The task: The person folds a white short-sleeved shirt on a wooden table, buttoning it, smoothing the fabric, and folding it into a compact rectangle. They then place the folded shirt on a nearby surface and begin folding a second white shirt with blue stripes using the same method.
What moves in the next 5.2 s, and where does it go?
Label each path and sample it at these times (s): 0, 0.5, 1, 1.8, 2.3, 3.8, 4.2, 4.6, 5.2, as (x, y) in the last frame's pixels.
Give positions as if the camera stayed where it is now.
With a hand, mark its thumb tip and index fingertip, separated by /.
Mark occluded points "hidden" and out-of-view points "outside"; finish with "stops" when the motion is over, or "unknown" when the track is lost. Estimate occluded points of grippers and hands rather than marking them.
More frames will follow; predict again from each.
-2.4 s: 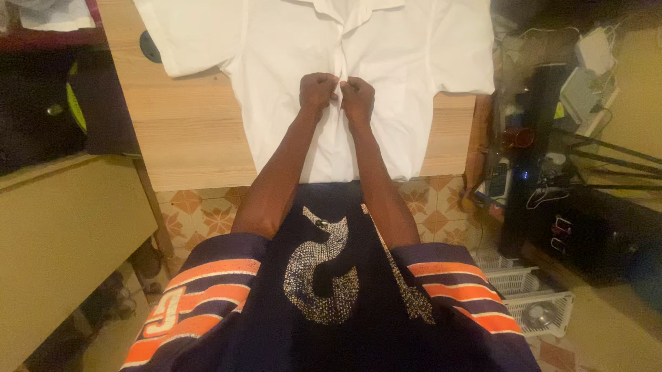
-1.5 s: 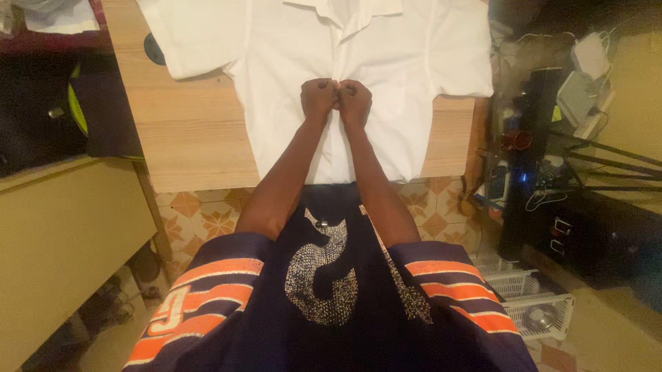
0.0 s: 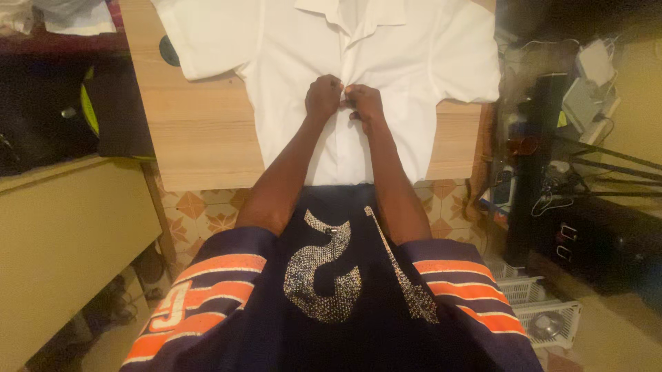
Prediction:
white short-sleeved shirt: (342, 76) (344, 76) (335, 83) (333, 85) stops
left hand: (340, 86)/(337, 86) (331, 105)/(335, 104) (333, 139)/(338, 131) (332, 124)/(334, 126) (332, 122)/(335, 124) (334, 121)/(337, 127) (331, 123)/(332, 124) stops
right hand: (348, 91)/(345, 92) (351, 106)/(352, 109) (345, 126)/(349, 126) (341, 125)/(343, 121) (338, 126)/(339, 123) (335, 126)/(338, 127) (333, 126)/(337, 127) stops

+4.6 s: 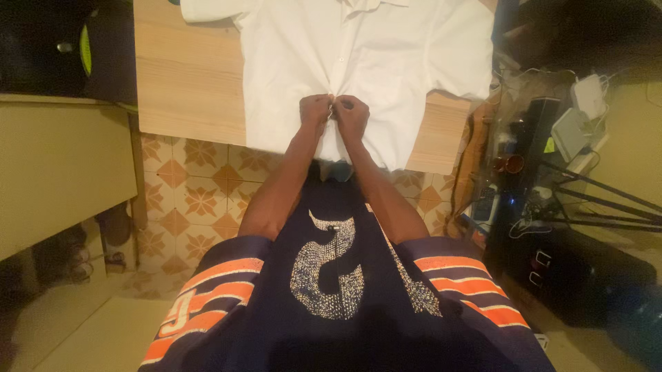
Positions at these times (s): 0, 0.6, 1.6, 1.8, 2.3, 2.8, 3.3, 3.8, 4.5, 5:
white short-sleeved shirt: (336, 59) (336, 60) (339, 63) (333, 62) (332, 71) (321, 81) (320, 77) (324, 76) stops
left hand: (331, 96)/(333, 100) (332, 98)/(329, 103) (330, 105)/(332, 100) (326, 114)/(321, 108) (338, 158)/(336, 147) (316, 127)/(315, 121) (314, 123)/(313, 119) (318, 125)/(315, 125) (319, 126)/(319, 130) (318, 126)/(319, 129)
right hand: (333, 97)/(335, 100) (331, 96)/(338, 102) (338, 102)/(335, 105) (341, 106)/(338, 108) (334, 136)/(339, 137) (347, 129)/(347, 130) (338, 130)/(338, 131) (324, 135)/(329, 135) (324, 126)/(330, 126) (325, 128)/(327, 127)

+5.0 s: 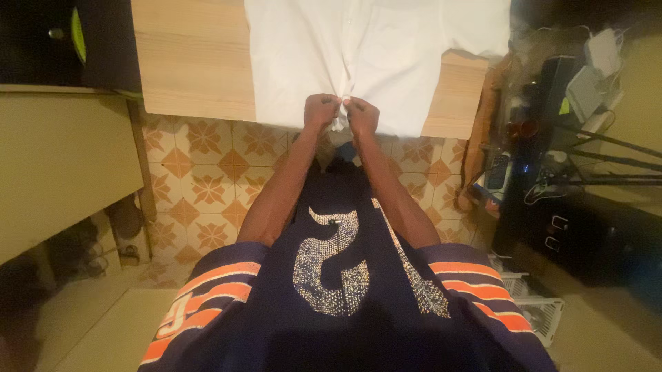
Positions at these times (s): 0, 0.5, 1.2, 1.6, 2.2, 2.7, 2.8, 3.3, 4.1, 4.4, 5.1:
white short-sleeved shirt: (346, 43) (348, 43) (351, 44) (351, 43) (349, 47) (350, 46) (349, 47) (352, 56) (351, 67) (348, 72) (351, 78)
left hand: (338, 100)/(339, 103) (340, 98)/(341, 102) (349, 94)/(343, 101) (341, 97)/(343, 99) (337, 98)/(339, 101) (334, 117)/(337, 113) (334, 124)/(336, 115) (330, 125)/(329, 118) (344, 133)/(341, 130) (337, 137)/(332, 137) (341, 133)/(341, 138)
right hand: (346, 102)/(348, 100) (350, 102)/(346, 99) (347, 94)/(351, 96) (344, 97)/(348, 99) (342, 101)/(343, 99) (349, 116)/(345, 119) (338, 132)/(343, 131) (372, 126)/(370, 124) (377, 135)/(380, 136) (368, 148)/(373, 148) (360, 142)/(362, 138)

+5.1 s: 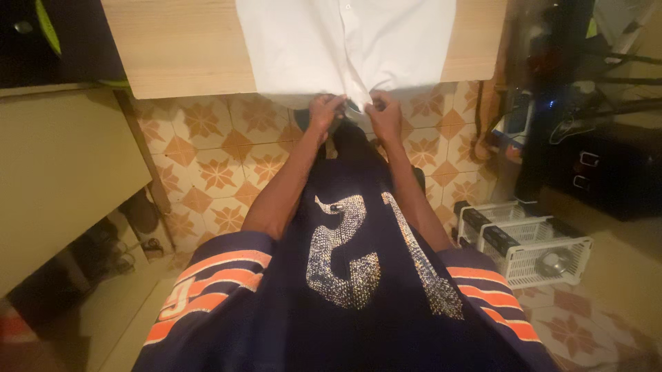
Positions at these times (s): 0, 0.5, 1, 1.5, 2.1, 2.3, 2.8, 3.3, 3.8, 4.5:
white short-sleeved shirt: (348, 29) (348, 27) (351, 22) (350, 20) (351, 20) stops
right hand: (365, 104)/(368, 99) (351, 99)/(352, 96) (350, 101)/(348, 96) (353, 98)/(351, 95) (352, 97)/(354, 93) (351, 94)/(355, 91) (351, 95)/(358, 92) (348, 95)/(352, 92) (356, 96)/(353, 94) (356, 99)/(353, 99)

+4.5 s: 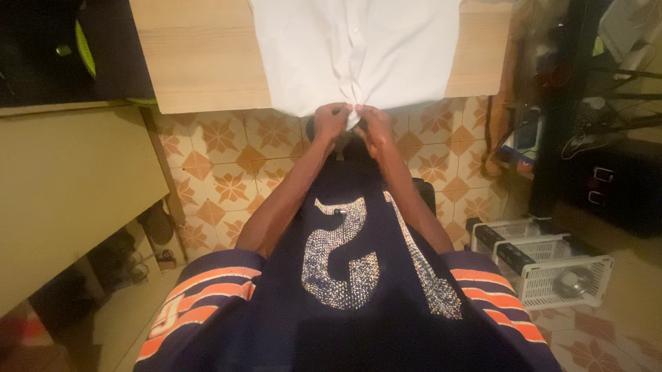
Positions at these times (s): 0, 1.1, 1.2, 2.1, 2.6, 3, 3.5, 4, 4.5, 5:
white short-sleeved shirt: (356, 31) (353, 29) (354, 29) (358, 25) (358, 21) (357, 21) (362, 16) (356, 15) (345, 30) (338, 41)
left hand: (349, 107)/(348, 106) (348, 106)/(351, 106) (348, 104)/(349, 105) (346, 103)/(343, 103) (347, 101)/(349, 103) (348, 105)/(352, 106) (344, 107)/(344, 103) (325, 86)/(319, 84) (263, 86)/(256, 90) (266, 128)/(262, 127)
right hand: (360, 110)/(357, 110) (356, 109)/(355, 105) (355, 108)/(355, 104) (352, 102)/(355, 103) (349, 102)/(352, 105) (351, 104)/(354, 103) (363, 103)/(359, 105) (374, 85)/(373, 89) (434, 77)/(446, 79) (410, 114)/(414, 112)

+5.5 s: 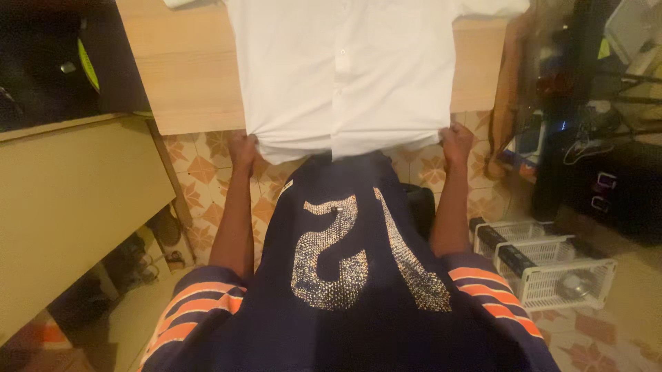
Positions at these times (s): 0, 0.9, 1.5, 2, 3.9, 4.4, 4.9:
white short-sleeved shirt: (343, 46) (347, 28) (347, 28) outside hidden hidden (350, 13)
left hand: (256, 137)/(255, 139) (262, 132)/(255, 140) (386, 53)/(385, 46) (404, 37)/(409, 19) unknown
right hand: (441, 129)/(441, 134) (452, 126)/(453, 125) (478, 30)/(479, 38) (497, 7)/(495, 17) unknown

